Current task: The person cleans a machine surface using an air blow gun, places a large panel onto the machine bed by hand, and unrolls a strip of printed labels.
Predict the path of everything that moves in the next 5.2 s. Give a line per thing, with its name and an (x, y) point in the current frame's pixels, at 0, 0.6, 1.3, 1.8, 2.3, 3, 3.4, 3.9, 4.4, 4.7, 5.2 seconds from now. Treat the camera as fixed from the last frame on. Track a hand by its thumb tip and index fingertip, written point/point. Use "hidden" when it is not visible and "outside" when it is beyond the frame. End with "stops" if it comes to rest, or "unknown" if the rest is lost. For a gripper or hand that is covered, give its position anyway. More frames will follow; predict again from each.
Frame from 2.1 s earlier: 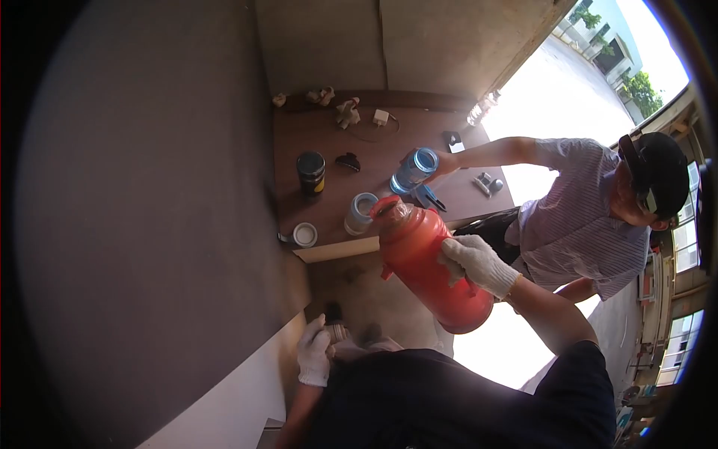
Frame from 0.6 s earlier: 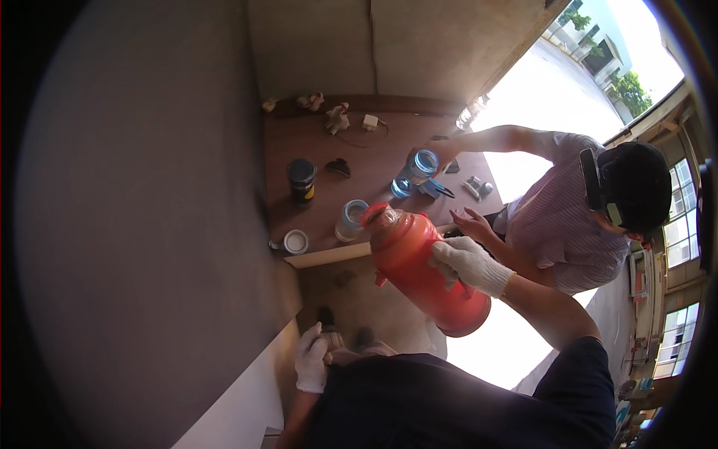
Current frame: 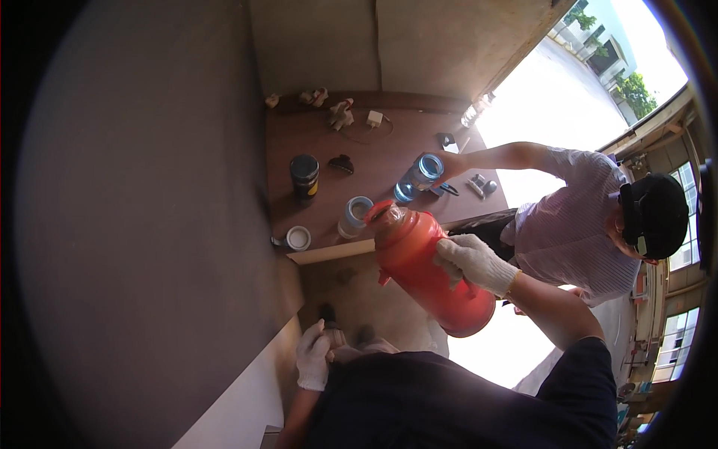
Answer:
red thermos flask: (432, 271) (432, 271) (432, 255) (472, 247) (477, 247) (484, 254) (487, 256) (486, 252) (472, 244) (454, 245) (408, 320)
thermos stopper: (334, 338) (335, 338) (333, 333) (337, 337) (335, 338) (338, 344) (340, 347) (340, 345) (337, 340) (352, 331) (405, 320)
left hand: (324, 338)/(324, 323) (327, 339)/(326, 324) (325, 334)/(325, 319) (329, 337)/(327, 322) (325, 339)/(323, 324) (329, 345)/(328, 331) (330, 348)/(329, 333) (330, 345)/(328, 329) (326, 339)/(325, 323) (338, 330)/(334, 311) (408, 322)/(392, 293)
right hand: (439, 240)/(439, 263) (441, 241)/(442, 265) (470, 230)/(460, 249) (502, 204)/(489, 229) (500, 193)/(491, 221) (508, 200)/(499, 224) (510, 201)/(504, 226) (507, 193)/(503, 221) (505, 208)/(496, 229) (490, 243)/(479, 258) (445, 326)/(441, 329)

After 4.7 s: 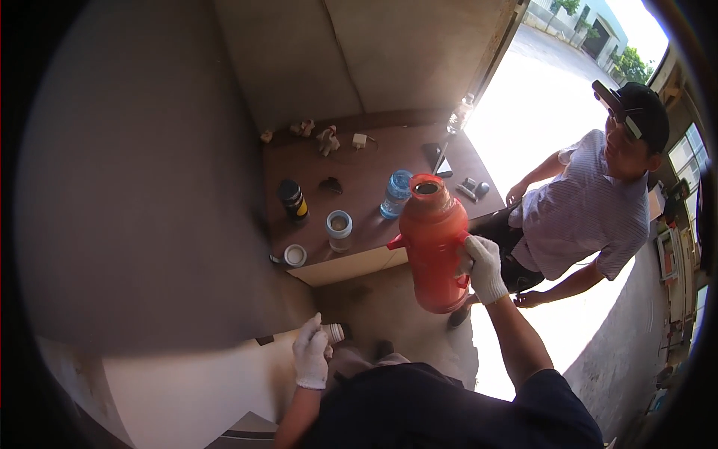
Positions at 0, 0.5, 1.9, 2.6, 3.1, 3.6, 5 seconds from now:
red thermos flask: (435, 246) (409, 325) (372, 309) (359, 311) stops
thermos stopper: (332, 333) (372, 319) (356, 316) stops
light blue cup lid: (294, 256) (294, 256) (294, 256) (303, 272) (340, 306) (346, 224) (335, 248)
clear cup with light blue rim: (339, 229) (339, 229) (339, 229) (339, 229) (339, 229) (349, 241) (337, 256)
left hand: (321, 333)/(320, 316) (383, 323)/(364, 294) (355, 325)/(352, 302) (307, 284)/(292, 254) (327, 302)/(328, 300) (355, 234)/(340, 218) (336, 261)/(330, 227)
right hand: (468, 238)/(460, 255) (434, 330)/(432, 335) (369, 337)/(372, 327) (401, 338)/(400, 323) (357, 277)/(370, 237) (332, 255)/(335, 232) (315, 268)/(321, 241)

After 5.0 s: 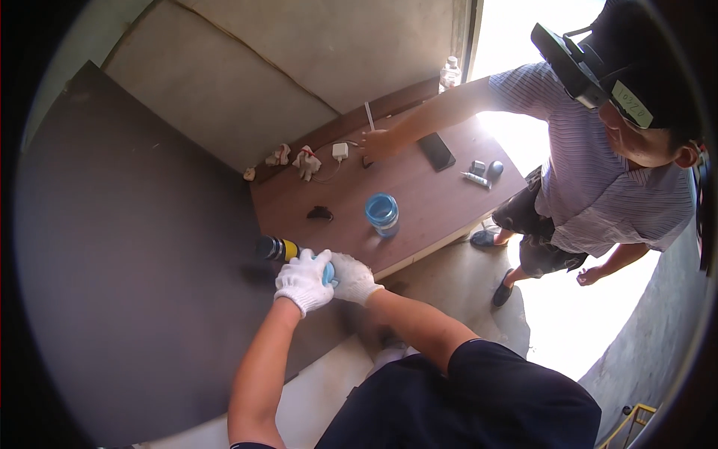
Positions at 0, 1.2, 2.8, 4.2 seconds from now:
clear cup with light blue rim: (335, 277) (353, 282) hidden hidden
left hand: (333, 284)/(322, 251) (347, 276)/(326, 244) (637, 257)/(637, 256) (677, 319)/(674, 316)
right hand: (320, 291)/(323, 263) (503, 356)/(509, 348) (509, 389)/(501, 385) (617, 384)/(614, 384)

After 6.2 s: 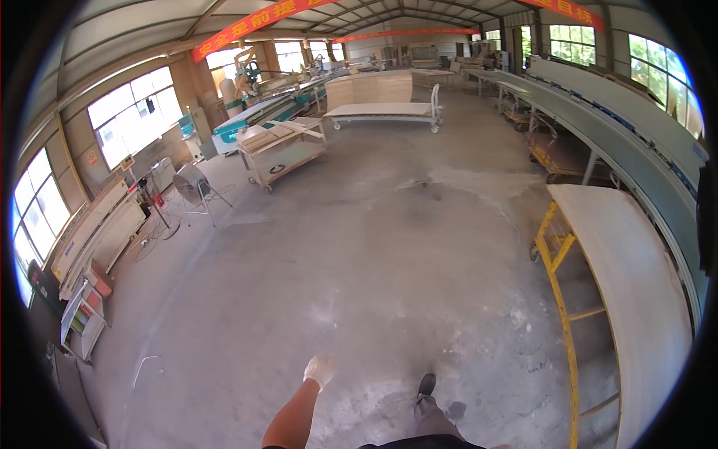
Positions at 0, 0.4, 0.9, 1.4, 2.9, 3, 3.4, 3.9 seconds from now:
left hand: (339, 362)/(338, 356) (355, 400)/(349, 398) (371, 266)/(368, 270) (364, 258)/(359, 266) (339, 153)/(338, 157) (331, 131)/(331, 136) (326, 141)/(326, 145) (310, 139)/(309, 142)
right hand: (485, 447)/(485, 448) (476, 367)/(476, 365) (480, 304)/(480, 304) (455, 240)/(454, 243) (378, 141)/(379, 142) (383, 149)/(384, 150) (368, 138)/(369, 138) (335, 124)/(336, 125)

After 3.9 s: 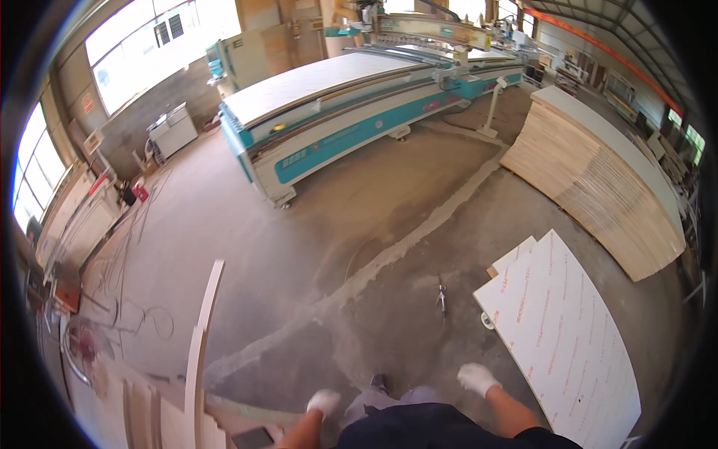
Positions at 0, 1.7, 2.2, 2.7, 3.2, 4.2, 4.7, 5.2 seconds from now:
air blow gun with hose: hidden hidden hidden hidden (485, 119) (485, 119) (494, 115) (505, 85)
left hand: (336, 405)/(333, 402) (420, 177)/(415, 180) (462, 112)/(461, 114) (498, 83)/(494, 85) (501, 88)/(495, 89) (510, 112)/(503, 112) (511, 108)/(504, 108) (509, 90)/(511, 90)
right hand: (460, 379)/(463, 377) (505, 142)/(504, 144) (545, 111)/(550, 110) (553, 107)/(558, 107) (569, 110)/(573, 112) (509, 126)/(506, 127) (515, 120)/(516, 122) (526, 86)/(525, 89)

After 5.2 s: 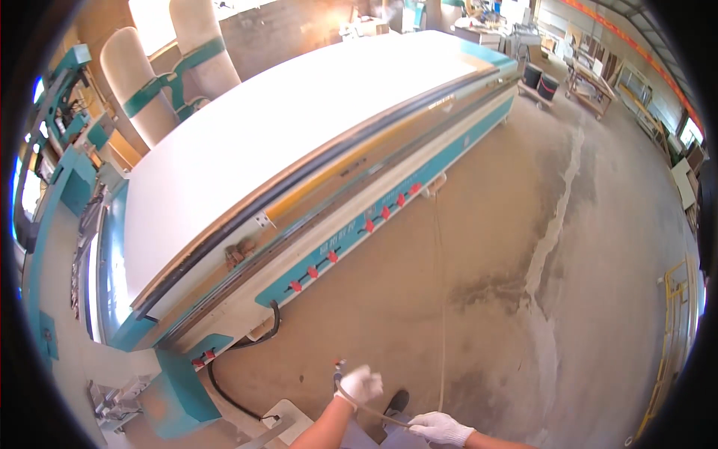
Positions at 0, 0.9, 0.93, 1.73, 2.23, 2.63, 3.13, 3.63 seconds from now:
air blow gun with hose: (339, 373) (294, 215) (283, 227) (424, 154) (432, 136) (299, 193) (293, 183) (327, 189)
left hand: (368, 369)/(370, 374) (314, 291)/(334, 283) (311, 291)/(331, 282) (301, 327)/(300, 322) (279, 365)/(277, 364) outside outside (332, 438)/(338, 439)
right hand: (411, 431)/(409, 428) (269, 204)/(264, 218) (260, 217)/(260, 231) (408, 146)/(409, 154) (419, 121)/(422, 130) (274, 200)/(281, 207) (255, 186)/(264, 204) (302, 170)/(307, 193)

